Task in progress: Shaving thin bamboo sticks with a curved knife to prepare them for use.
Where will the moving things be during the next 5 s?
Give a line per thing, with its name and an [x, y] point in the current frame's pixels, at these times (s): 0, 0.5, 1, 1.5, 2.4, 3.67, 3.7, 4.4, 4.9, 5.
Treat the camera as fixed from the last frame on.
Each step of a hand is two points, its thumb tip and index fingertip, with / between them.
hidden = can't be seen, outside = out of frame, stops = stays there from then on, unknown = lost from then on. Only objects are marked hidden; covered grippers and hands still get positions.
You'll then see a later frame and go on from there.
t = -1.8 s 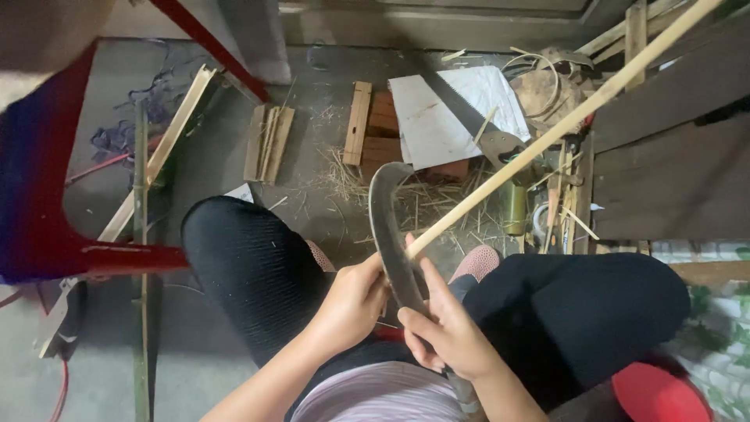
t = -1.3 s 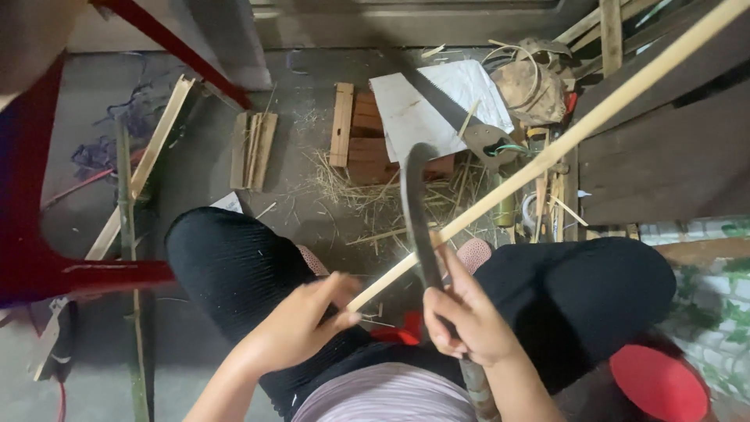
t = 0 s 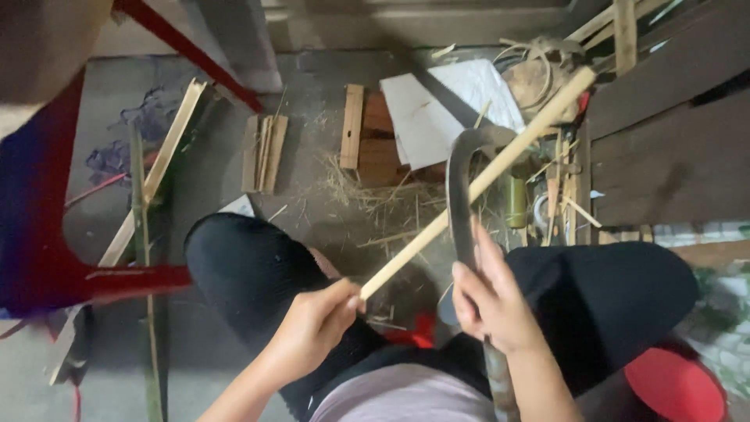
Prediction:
curved billhook knife: [468, 260] [423, 280] [431, 284] [457, 275] [460, 279] [388, 268] [385, 270] [397, 270] [414, 251] [388, 257]
long thin bamboo strip: [448, 218] [482, 199] [322, 271] [360, 198] [374, 177] [432, 174] [429, 176] [520, 151] [540, 153] [539, 152]
left hand: [355, 301]/[356, 318] [402, 266]/[390, 283] [349, 260]/[342, 256] [368, 202]/[369, 212] [373, 171]/[374, 174] [366, 236]/[371, 259] [371, 237]/[372, 253] [376, 256]/[382, 267] [375, 264]/[373, 279] [373, 267]/[384, 265]
right hand: [458, 270]/[468, 218] [407, 302]/[444, 247] [414, 288]/[408, 252] [441, 249]/[436, 285] [443, 235]/[425, 251] [376, 277]/[380, 268] [373, 277]/[378, 268] [406, 304]/[399, 251] [409, 275]/[409, 213] [393, 296]/[395, 229]

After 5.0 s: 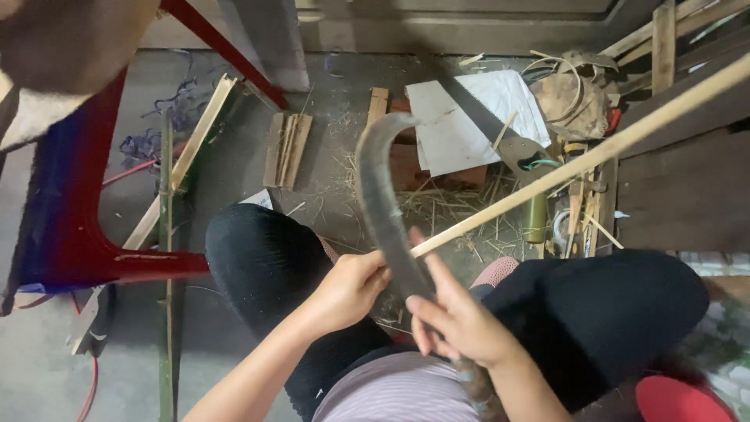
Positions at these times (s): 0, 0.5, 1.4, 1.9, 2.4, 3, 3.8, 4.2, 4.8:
curved billhook knife: [405, 264] [395, 272] [406, 265] [380, 284] [378, 279] [429, 252] [461, 243] [411, 261] [449, 257]
long thin bamboo strip: [568, 170] [557, 210] [528, 164] [531, 163] [541, 146] [511, 141] [495, 176] [494, 151] [471, 213]
left hand: [389, 272]/[401, 270] [381, 295]/[384, 297] [354, 275]/[347, 297] [353, 273]/[342, 295] [349, 268]/[338, 292] [344, 262]/[336, 284] [377, 261]/[378, 253] [390, 243]/[395, 253] [386, 272]/[378, 291]
right hand: [409, 303]/[415, 236] [406, 321]/[413, 253] [421, 310]/[421, 252] [405, 325]/[399, 266] [402, 332]/[394, 269] [451, 264]/[424, 257] [461, 261]/[450, 209] [408, 306]/[425, 259] [445, 294]/[454, 295]

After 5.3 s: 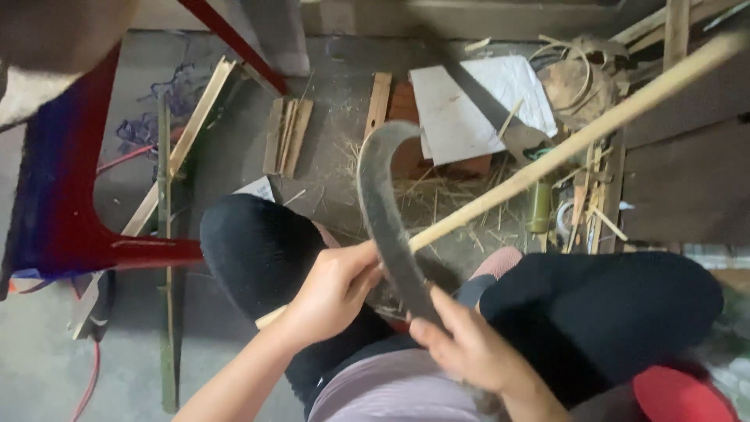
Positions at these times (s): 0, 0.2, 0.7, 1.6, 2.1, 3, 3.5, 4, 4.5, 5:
curved billhook knife: [403, 272] [431, 261] [462, 255] [403, 270] [395, 284] [396, 279] [384, 294] [398, 283] [372, 302] [419, 262]
long thin bamboo strip: [498, 193] [485, 197] [482, 211] [535, 161] [512, 182] [487, 192] [467, 225] [417, 264] [431, 245] [413, 242]
left hand: [382, 264]/[391, 271] [381, 263]/[370, 280] [380, 276]/[370, 295] [388, 257]/[399, 266] [375, 280]/[396, 282] [371, 280]/[383, 290] [375, 300]/[401, 289] [362, 315]/[373, 322] [354, 306]/[357, 321] [351, 289]/[369, 301]
right hand: [412, 323]/[399, 289] [428, 304]/[439, 308] [456, 298]/[447, 290] [409, 298]/[413, 227] [396, 324]/[420, 257] [398, 319]/[416, 252] [388, 348]/[418, 272] [395, 331]/[421, 263] [375, 357]/[403, 277] [409, 300]/[432, 234]

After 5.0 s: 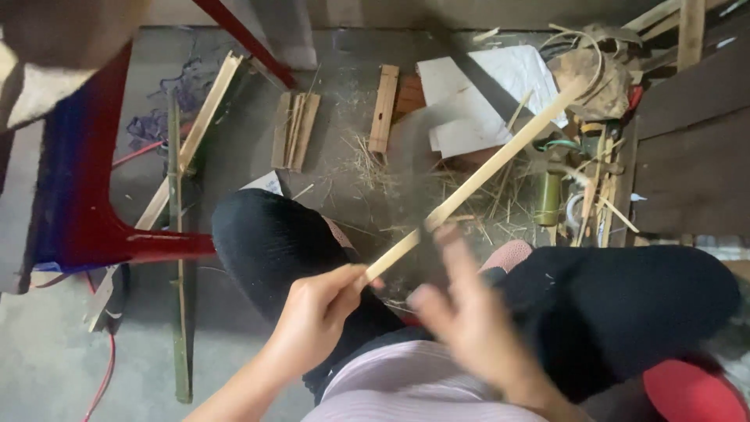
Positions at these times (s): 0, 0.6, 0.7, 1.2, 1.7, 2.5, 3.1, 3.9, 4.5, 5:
curved billhook knife: [428, 252] [477, 242] [487, 231] [530, 235] [541, 233] [455, 260] [391, 292] [519, 247] [380, 289] [384, 293]
long thin bamboo strip: [422, 232] [457, 219] [473, 216] [505, 180] [563, 154] [526, 137] [545, 146] [437, 193] [469, 129] [543, 170]
left hand: [361, 280]/[378, 292] [388, 258]/[407, 263] [406, 274]/[412, 235] [393, 258]/[405, 252] [403, 284]/[408, 269] [396, 255]/[395, 272] [353, 280]/[357, 293] [339, 318]/[343, 335] [376, 258]/[381, 270] [375, 288]/[387, 292]
right hand: [418, 290]/[440, 225] [479, 266]/[457, 195] [492, 252]/[468, 188] [542, 247]/[501, 194] [556, 246]/[528, 185] [455, 276]/[464, 220] [395, 329]/[410, 256] [516, 261]/[528, 225] [390, 329]/[390, 318] [390, 337]/[376, 304]

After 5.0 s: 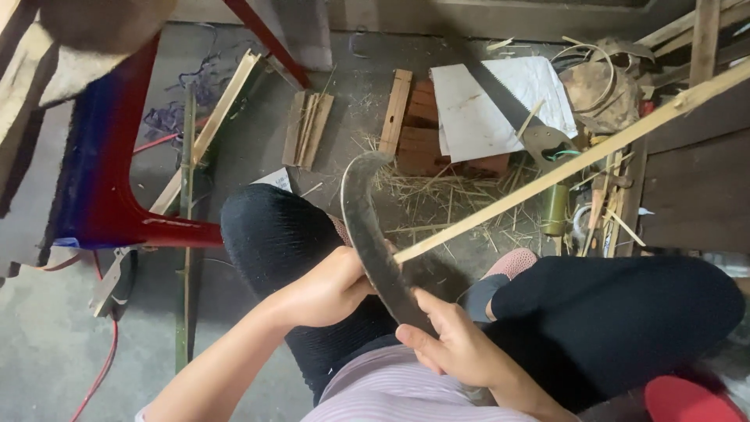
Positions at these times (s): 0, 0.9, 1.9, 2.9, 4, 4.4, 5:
curved billhook knife: [393, 287] [527, 254] [437, 262] [492, 254] [485, 249] [471, 224] [464, 212]
long thin bamboo strip: [557, 175] [428, 234] [448, 211] [384, 187] [397, 149] [435, 124] [440, 141]
left hand: [384, 281]/[396, 286] [326, 330]/[317, 347] [361, 274]/[361, 293] [339, 193]/[343, 215] [405, 95]/[386, 108] [434, 86]/[417, 124] [445, 88]/[424, 119]
right hand: [397, 330]/[384, 299] [511, 265]/[515, 275] [433, 300]/[419, 280] [477, 258]/[461, 228] [481, 251]/[481, 203] [464, 225]/[460, 192] [457, 231]/[448, 190]

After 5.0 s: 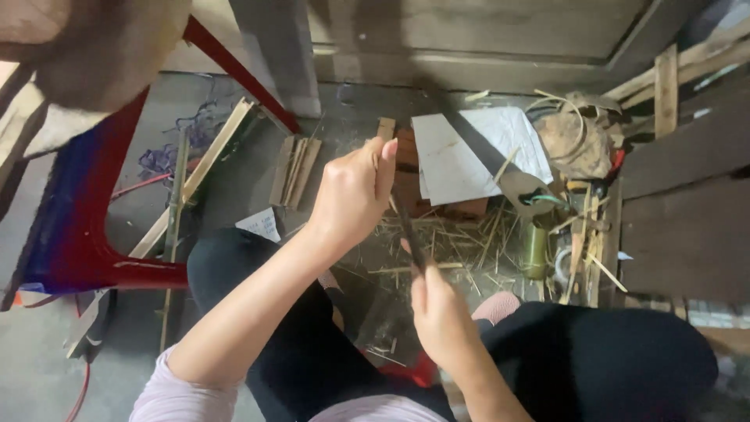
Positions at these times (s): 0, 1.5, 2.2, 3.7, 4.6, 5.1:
curved billhook knife: [420, 264] [457, 262] [400, 263] [448, 317] stops
long thin bamboo strip: [391, 197] [377, 174] [364, 204] [479, 186] [496, 145] [531, 112]
left hand: [391, 151]/[377, 177] [383, 145]/[374, 160] [335, 149]/[347, 148] [245, 148]/[254, 135] [278, 145]/[284, 146] [316, 184]/[297, 218]
right hand: [419, 280]/[411, 239] [453, 245]/[441, 264] [391, 259]/[393, 235] [680, 239]/outside [706, 241]/[714, 245] [702, 242]/[706, 251]

